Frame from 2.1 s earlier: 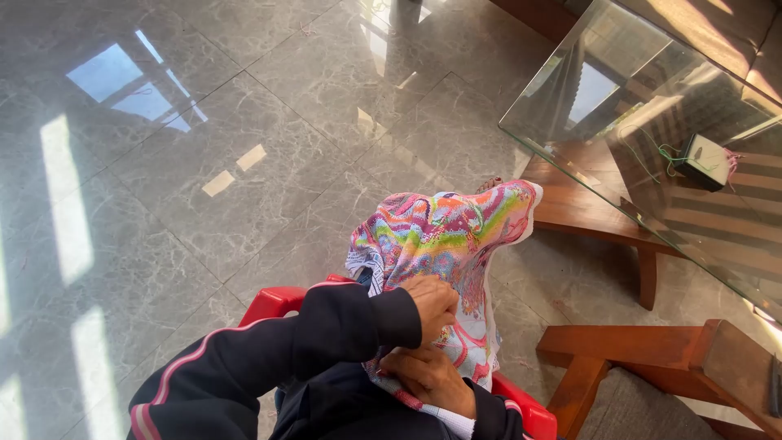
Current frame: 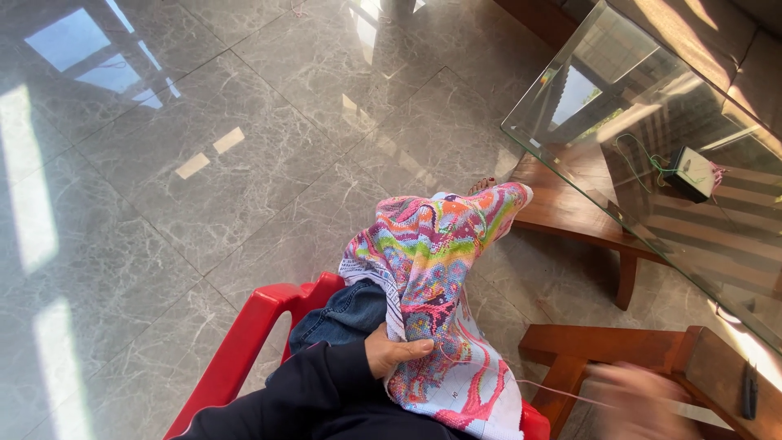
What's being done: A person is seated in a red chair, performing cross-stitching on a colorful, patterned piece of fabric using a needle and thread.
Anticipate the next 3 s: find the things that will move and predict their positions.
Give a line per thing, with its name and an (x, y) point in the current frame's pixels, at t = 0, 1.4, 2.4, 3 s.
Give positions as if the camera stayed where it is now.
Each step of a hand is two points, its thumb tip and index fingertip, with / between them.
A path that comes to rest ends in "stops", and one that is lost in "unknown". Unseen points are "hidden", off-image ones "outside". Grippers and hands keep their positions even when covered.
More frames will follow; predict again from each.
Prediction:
needle with pink thread: (584, 396) (445, 352) (447, 346) (438, 349)
right hand: (544, 379)/(539, 361) (451, 356)/(451, 352) (454, 348)/(458, 341) (453, 355)/(445, 340)

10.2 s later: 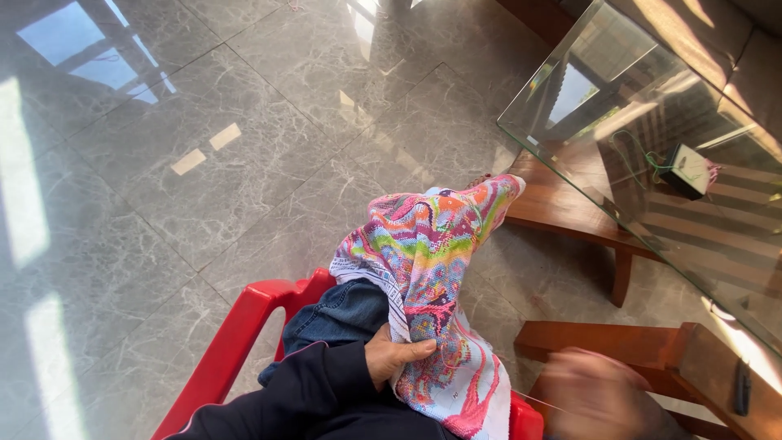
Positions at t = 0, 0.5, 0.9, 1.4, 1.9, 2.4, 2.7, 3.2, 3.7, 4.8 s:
left hand: (436, 346)/(437, 312) (431, 349)/(438, 322) (432, 348)/(436, 320) (432, 349)/(434, 318) (430, 348)/(437, 321) (436, 358)/(442, 324) (436, 359)/(441, 324) (436, 354)/(441, 320) (435, 347)/(444, 325) (441, 367)/(447, 326)

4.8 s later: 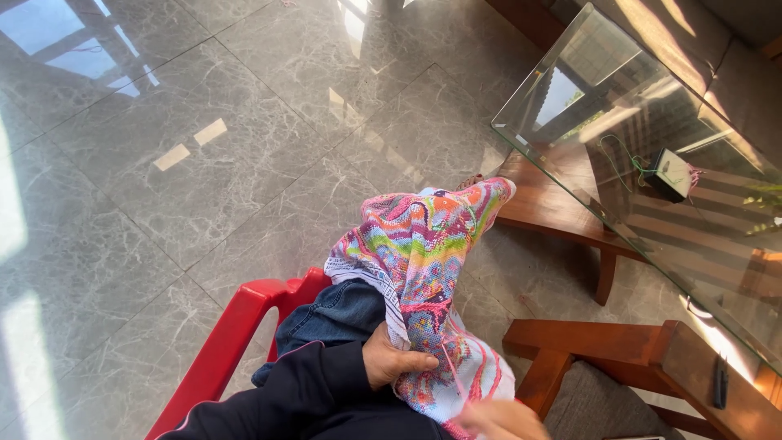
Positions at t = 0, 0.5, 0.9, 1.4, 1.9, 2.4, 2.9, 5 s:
left hand: (439, 362)/(443, 323) (438, 361)/(445, 325) (438, 353)/(439, 317) (435, 355)/(437, 320) (435, 356)/(437, 321) (437, 356)/(439, 320) (431, 343)/(431, 313) (432, 340)/(433, 314)

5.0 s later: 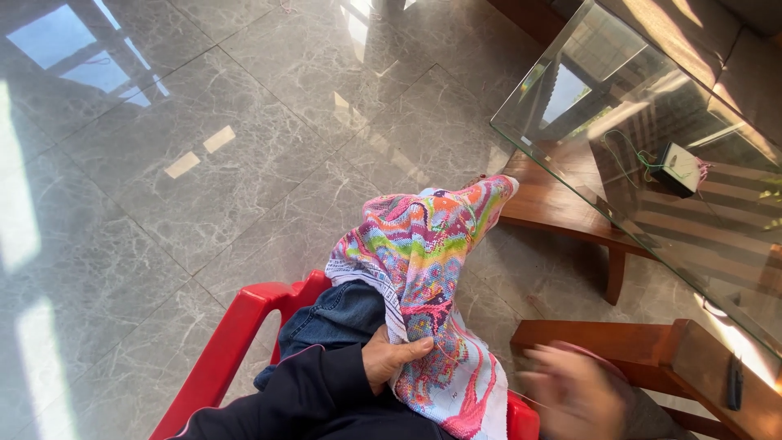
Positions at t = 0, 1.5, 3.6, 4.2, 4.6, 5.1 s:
needle with pink thread: hidden (433, 344) (578, 427) (436, 349) stops
left hand: (431, 340)/(433, 313) (428, 345)/(431, 316) (435, 361)/(438, 320) stops

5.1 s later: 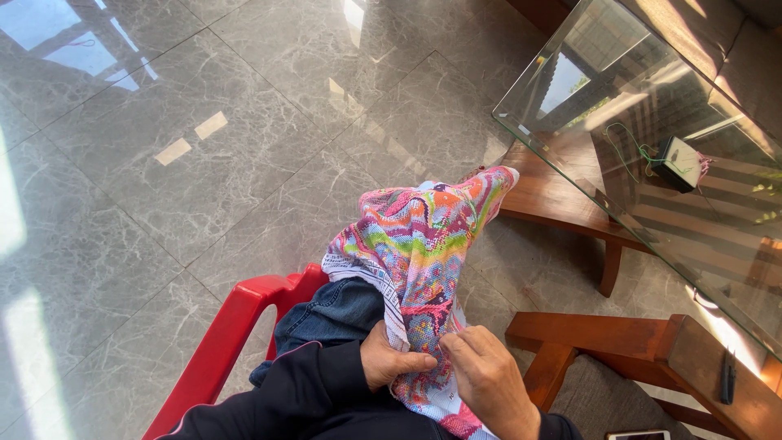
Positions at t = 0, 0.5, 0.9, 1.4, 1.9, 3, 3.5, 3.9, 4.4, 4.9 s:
left hand: (437, 361)/(440, 315) (433, 350)/(438, 317) (433, 351)/(438, 318) (431, 351)/(437, 320) (432, 352)/(438, 322) (440, 362)/(445, 330) (431, 359)/(439, 320) (432, 362)/(438, 321) (425, 348)/(434, 323) (425, 350)/(431, 328)
right hand: (448, 345)/(443, 341) (452, 334)/(440, 335) (451, 333)/(441, 336) (446, 334)/(441, 338) (445, 335)/(441, 340) (437, 386)/(431, 378) unknown

